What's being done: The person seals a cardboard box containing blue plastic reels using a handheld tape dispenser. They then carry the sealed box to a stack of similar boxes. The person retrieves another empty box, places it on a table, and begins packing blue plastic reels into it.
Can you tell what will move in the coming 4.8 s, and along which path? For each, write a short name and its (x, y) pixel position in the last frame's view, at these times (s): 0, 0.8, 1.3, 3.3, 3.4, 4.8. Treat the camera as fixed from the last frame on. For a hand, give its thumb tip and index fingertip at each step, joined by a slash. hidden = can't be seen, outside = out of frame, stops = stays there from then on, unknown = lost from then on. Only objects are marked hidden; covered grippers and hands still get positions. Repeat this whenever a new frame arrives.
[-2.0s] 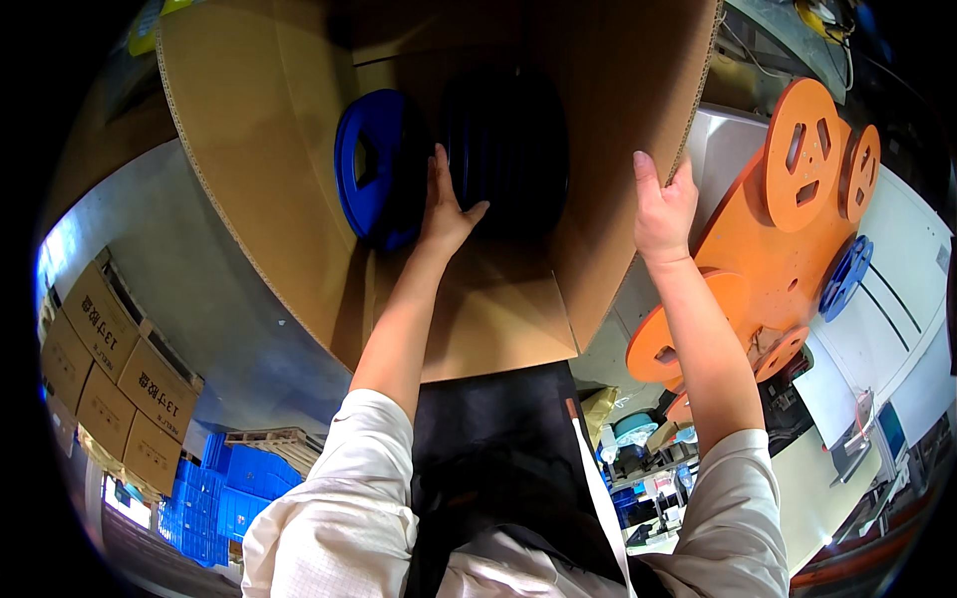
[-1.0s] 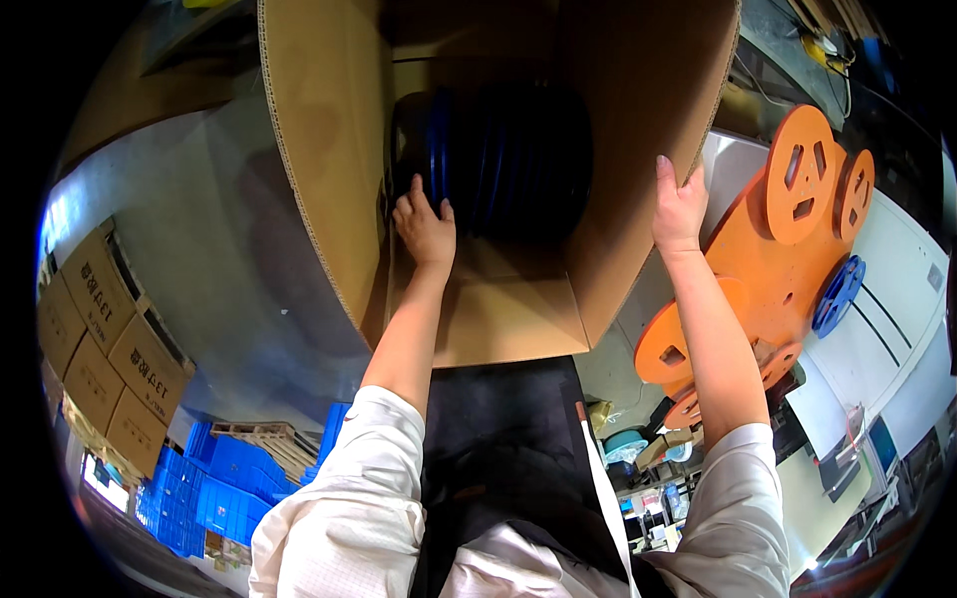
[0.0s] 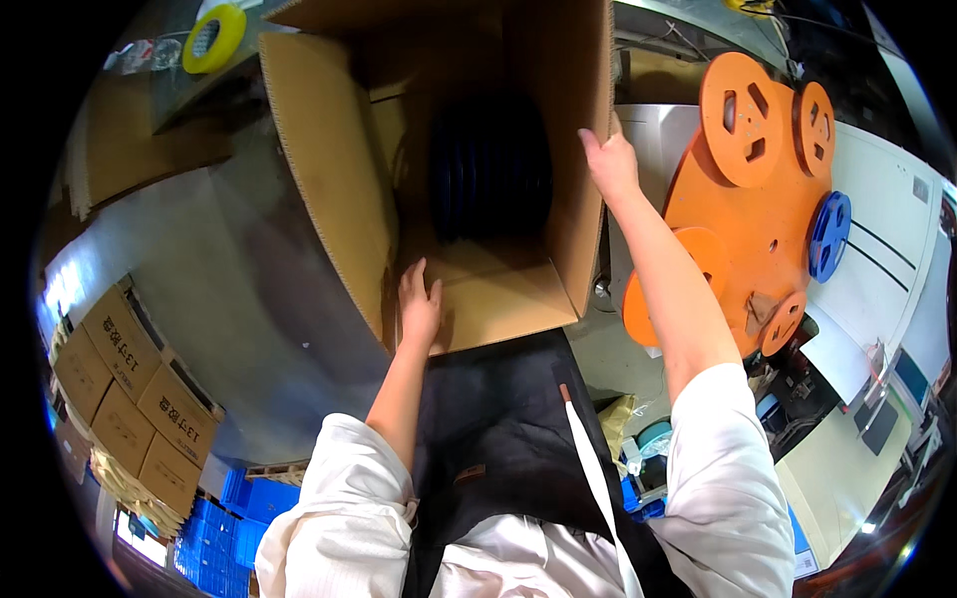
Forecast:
left hand: (437, 282)/(421, 259) (368, 348)/(364, 336) (429, 389)/(422, 375) (181, 387)/(187, 381) (166, 375)/(172, 369) unknown
right hand: (583, 132)/(608, 106) outside outside unknown

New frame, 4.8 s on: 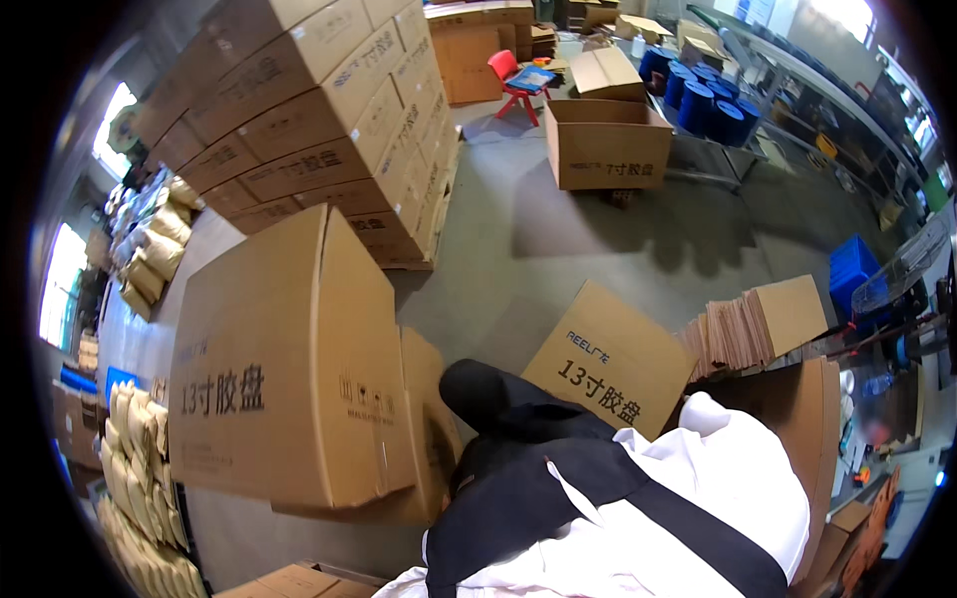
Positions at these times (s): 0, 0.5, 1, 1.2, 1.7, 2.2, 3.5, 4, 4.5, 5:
empty cardboard box printed for 7-inch reels: (606, 75) (606, 75) (606, 75) (606, 75) (606, 75) (606, 75) (595, 83) (588, 92) (592, 93) (585, 81)
left hand: (439, 483)/(440, 485) (440, 320)/(440, 324) (432, 215)/(432, 218) (436, 180)/(435, 183) (483, 78)/(484, 80) (465, 92)/(464, 97) (543, 63)/(541, 68) (554, 65)/(552, 69) (596, 52)/(594, 48) (588, 29)/(586, 26)
right hand: (676, 405)/(681, 403) (560, 258)/(563, 256) (508, 131)/(507, 131) (587, 159)/(592, 165) (570, 137)/(574, 142) (554, 63)/(557, 66) (630, 85)/(632, 88) (605, 85)/(613, 91) (595, 89)/(608, 93) (601, 90)/(593, 97)

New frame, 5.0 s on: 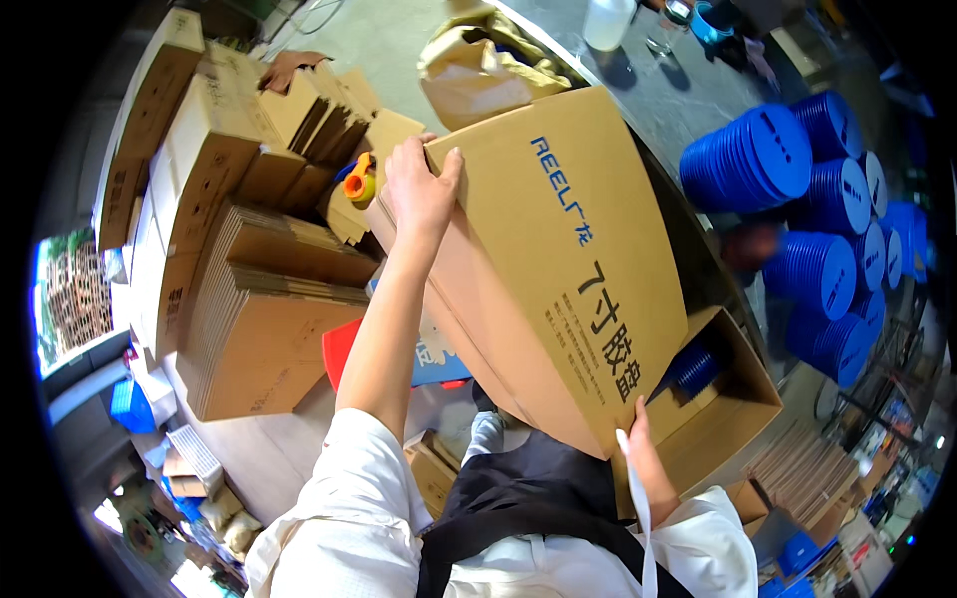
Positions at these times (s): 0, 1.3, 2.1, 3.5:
empty cardboard box printed for 7-inch reels: (541, 269) (240, 458) (343, 424) (343, 424)
left hand: (456, 154)/(432, 138) outside (405, 520)/(408, 500) (459, 421)/(453, 407)
right hand: (643, 395)/(622, 392) (258, 461)/(264, 446) (445, 460)/(447, 430) (693, 398)/(693, 390)

